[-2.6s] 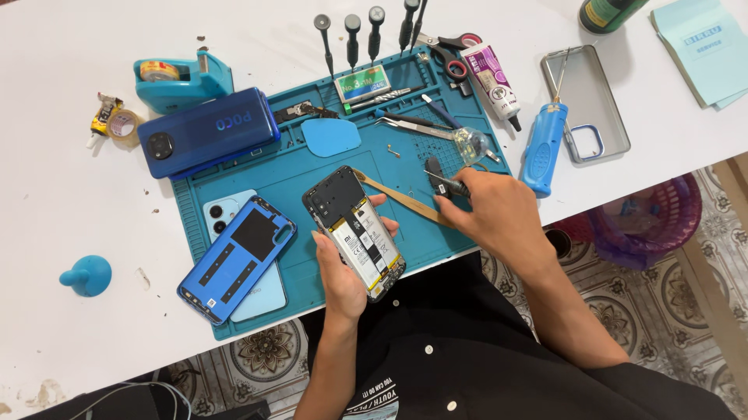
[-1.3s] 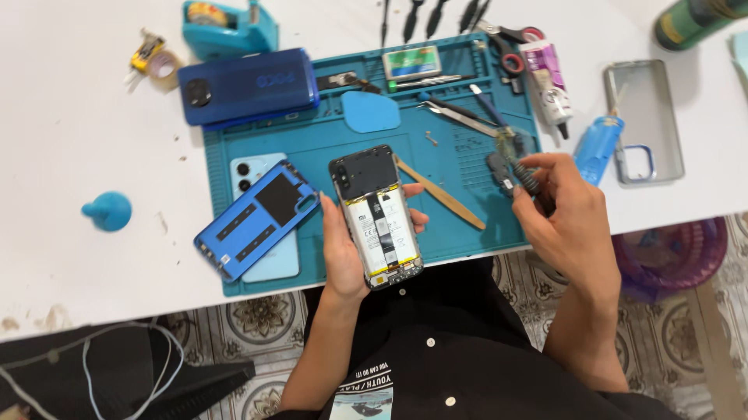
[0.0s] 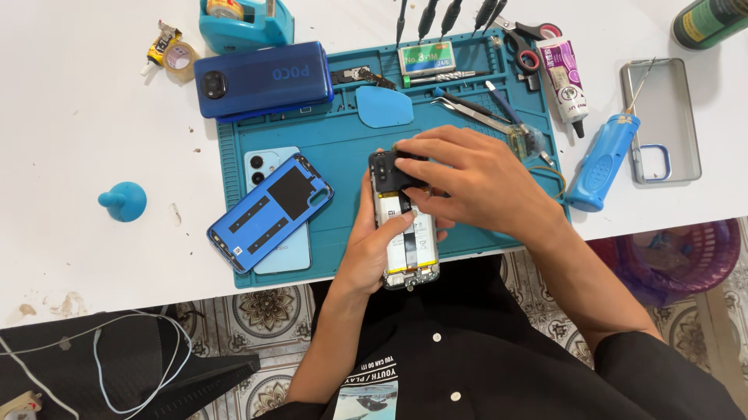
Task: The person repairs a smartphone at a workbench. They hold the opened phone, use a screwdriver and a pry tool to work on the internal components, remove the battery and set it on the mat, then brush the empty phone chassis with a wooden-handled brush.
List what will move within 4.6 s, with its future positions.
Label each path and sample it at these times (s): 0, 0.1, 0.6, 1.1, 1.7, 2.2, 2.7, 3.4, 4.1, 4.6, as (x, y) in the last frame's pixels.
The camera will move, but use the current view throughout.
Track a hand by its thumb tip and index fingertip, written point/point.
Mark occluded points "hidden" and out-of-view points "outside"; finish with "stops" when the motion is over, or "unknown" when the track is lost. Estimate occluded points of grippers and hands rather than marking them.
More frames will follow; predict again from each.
opened smartphone chassis: (404, 222) (405, 223) (406, 221) (406, 222) (406, 223) (405, 224) (407, 221) (391, 202) (391, 207) (393, 211)
gray precision screwdriver: hidden hidden hidden hidden hidden hidden (493, 186) (505, 184) (433, 159) (433, 158)
black motherboard cover plate: (395, 171) (396, 172) (396, 172) (397, 172) (397, 178) (397, 180) (408, 180) (381, 161) (385, 167) (389, 170)
white phone battery: (407, 233) (408, 234) (408, 234) (408, 233) (413, 242) (411, 242) (408, 238) (396, 216) (395, 221) (397, 225)
left hand: (408, 215)/(387, 157) (409, 214)/(389, 152) (410, 215)/(395, 155) (410, 213)/(395, 154) (416, 207)/(404, 157) (415, 212)/(402, 156) (404, 210)/(413, 156) (370, 186)/(384, 144) (360, 191)/(412, 177) (357, 188)/(414, 174)
right hand: (410, 193)/(402, 165) (413, 193)/(407, 164) (419, 206)/(414, 185) (418, 205)/(419, 189) (394, 199)/(392, 162) (397, 199)/(391, 161) (488, 193)/(491, 175) (500, 193)/(510, 177) (423, 172)/(431, 150) (415, 160)/(448, 165)

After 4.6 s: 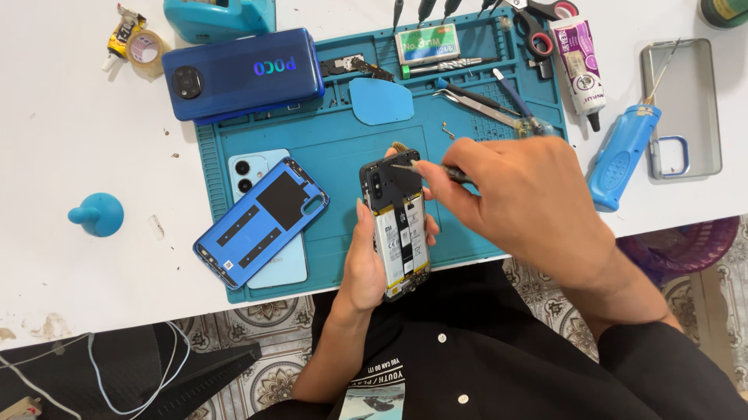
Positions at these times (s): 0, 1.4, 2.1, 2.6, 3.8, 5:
gray precision screwdriver: (442, 171) (458, 179) (452, 179) (456, 180) (463, 180) hidden
left hand: (355, 202)/(418, 182) (362, 204)/(428, 196) (359, 202)/(394, 153) (356, 203)/(398, 158) (361, 202)/(422, 179) (359, 203)/(401, 156)
right hand: (422, 174)/(459, 179) (439, 189)/(467, 135) (438, 213)/(474, 130) (446, 199)/(456, 166) (459, 198)/(465, 172) (518, 208)/(497, 162)

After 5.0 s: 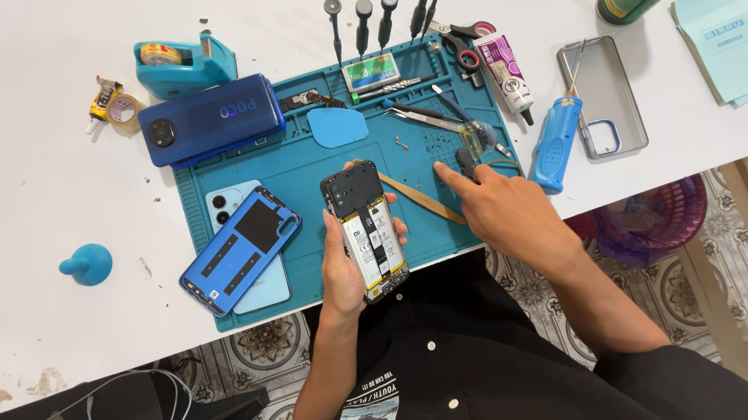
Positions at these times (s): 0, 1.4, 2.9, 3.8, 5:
gray precision screwdriver: hidden (485, 164) (505, 139) (572, 126) (467, 159)
small black phone component: (466, 162) (469, 163) hidden (505, 157) (505, 157)
right hand: (467, 200)/(441, 163) (470, 179)/(490, 167) (491, 143)/(510, 144) (556, 132)/(569, 111) (444, 149)/(451, 132)

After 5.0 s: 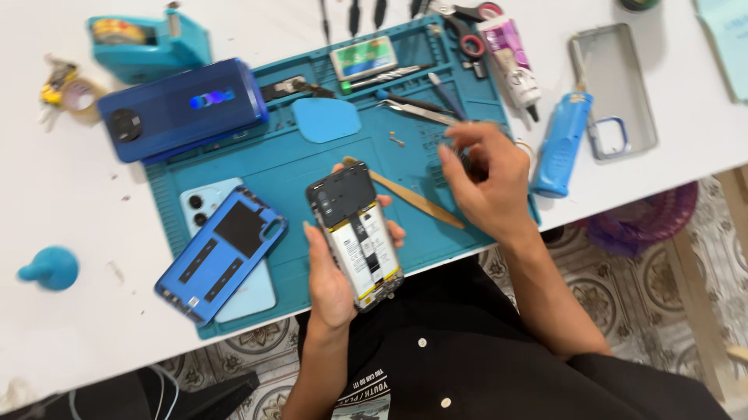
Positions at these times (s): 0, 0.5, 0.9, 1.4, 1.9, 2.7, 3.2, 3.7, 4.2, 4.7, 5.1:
opened smartphone chassis: (355, 236) (361, 250) (374, 259) (372, 253) (367, 251) (115, 393) (282, 279) (325, 253) (329, 253) (329, 254) (339, 263)
gray precision screwdriver: (470, 163) (456, 180) (404, 202) (392, 212) (410, 194) (426, 174) (435, 162) (443, 183) stops
black motherboard cover plate: (341, 192) (347, 190) (360, 193) (355, 193) (364, 157) (247, 261) (241, 247) stops
white phone battery: (363, 249) (367, 264) (378, 273) (376, 266) (373, 263) (150, 394) (296, 292) (338, 265) (343, 266) (343, 267) (348, 276)
left hand: (300, 224)/(340, 170) (293, 232)/(374, 201) (305, 232)/(389, 217) (306, 229)/(380, 216) (318, 227)/(377, 203) outside/(25, 391) (221, 296)/(272, 219) (300, 239)/(326, 201) (303, 244)/(323, 200) (307, 244)/(327, 203) (277, 256)/(321, 197)
right hand: (444, 151)/(452, 133) (416, 197)/(424, 164) (394, 230)/(382, 199) (385, 234)/(377, 197) (391, 213)/(385, 171) (258, 286)/(233, 271) (436, 188)/(423, 153) (437, 222)/(428, 207) (417, 256)/(423, 222) (457, 138)/(464, 120) (466, 131)/(468, 120)

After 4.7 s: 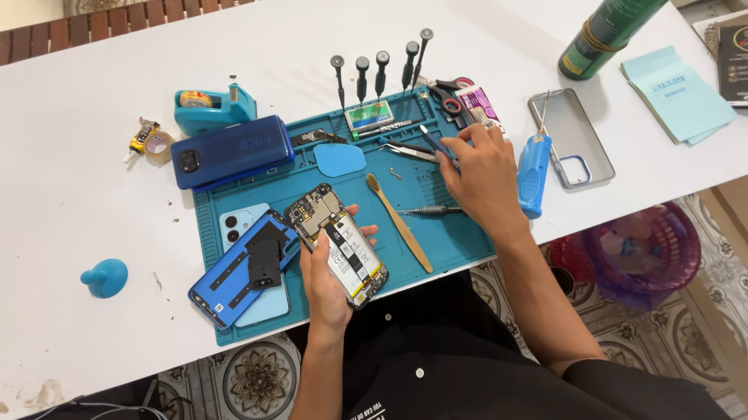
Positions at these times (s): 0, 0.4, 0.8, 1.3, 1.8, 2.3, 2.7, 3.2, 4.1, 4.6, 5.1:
opened smartphone chassis: (337, 246) (344, 252) (345, 248) (345, 247) (347, 249) (349, 250) (352, 250) (351, 250) (350, 250) stops
dark blue pry tool: (441, 148) (442, 150) (454, 127) (499, 124) (443, 177) (420, 197) (415, 186) (415, 193) (413, 202) (424, 191) (427, 193)
left hand: (319, 234)/(337, 207) (295, 242)/(332, 199) (302, 236)/(352, 209) (305, 236)/(353, 209) (307, 235)/(358, 211) (313, 237)/(361, 212) (317, 238)/(363, 213) (318, 237)/(362, 213) (316, 236)/(361, 210) (310, 237)/(358, 212) (308, 237)/(356, 212)
right hand: (438, 162)/(443, 150) (447, 159)/(448, 151) (462, 138)/(462, 137) (487, 130)/(513, 111) (429, 179)/(434, 167) (404, 198)/(410, 185) (405, 186)/(410, 176) (401, 197)/(406, 183) (398, 201)/(407, 188) (414, 190)/(422, 176) (411, 192)/(421, 180)

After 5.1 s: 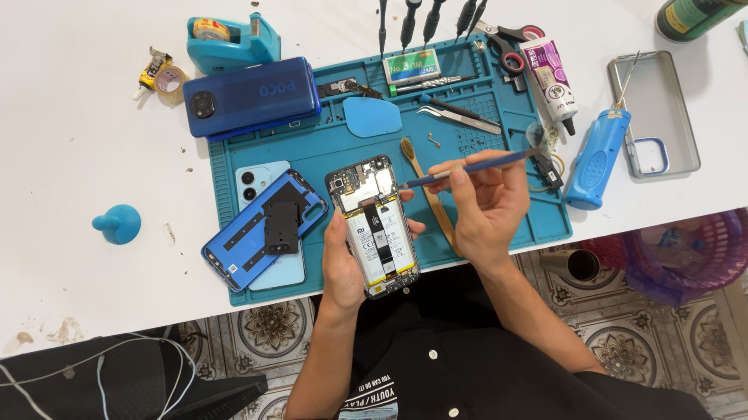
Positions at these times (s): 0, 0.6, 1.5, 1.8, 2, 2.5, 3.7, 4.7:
opened smartphone chassis: (373, 226) (372, 228) (377, 229) (378, 228) (374, 226) (350, 218) (350, 218) (192, 345)
dark blue pry tool: (470, 168) (451, 157) (450, 165) (451, 168) (456, 167) (447, 196) (439, 173) (310, 177)
white phone battery: (379, 240) (378, 241) (383, 243) (384, 243) (380, 241) (360, 230) (370, 234) (272, 225)
left hand: (333, 211)/(388, 186) (330, 208)/(388, 184) (341, 211)/(397, 192) (343, 215)/(394, 190) (331, 207)/(392, 186) (297, 211)/(344, 169) (331, 204)/(358, 182) (161, 406)/(175, 302)
right hand: (457, 171)/(471, 157) (454, 157)/(455, 148) (450, 168)/(455, 152) (444, 174)/(449, 158) (456, 169)/(462, 152) (428, 198)/(441, 185) (428, 186)/(423, 173) (278, 205)/(297, 191)

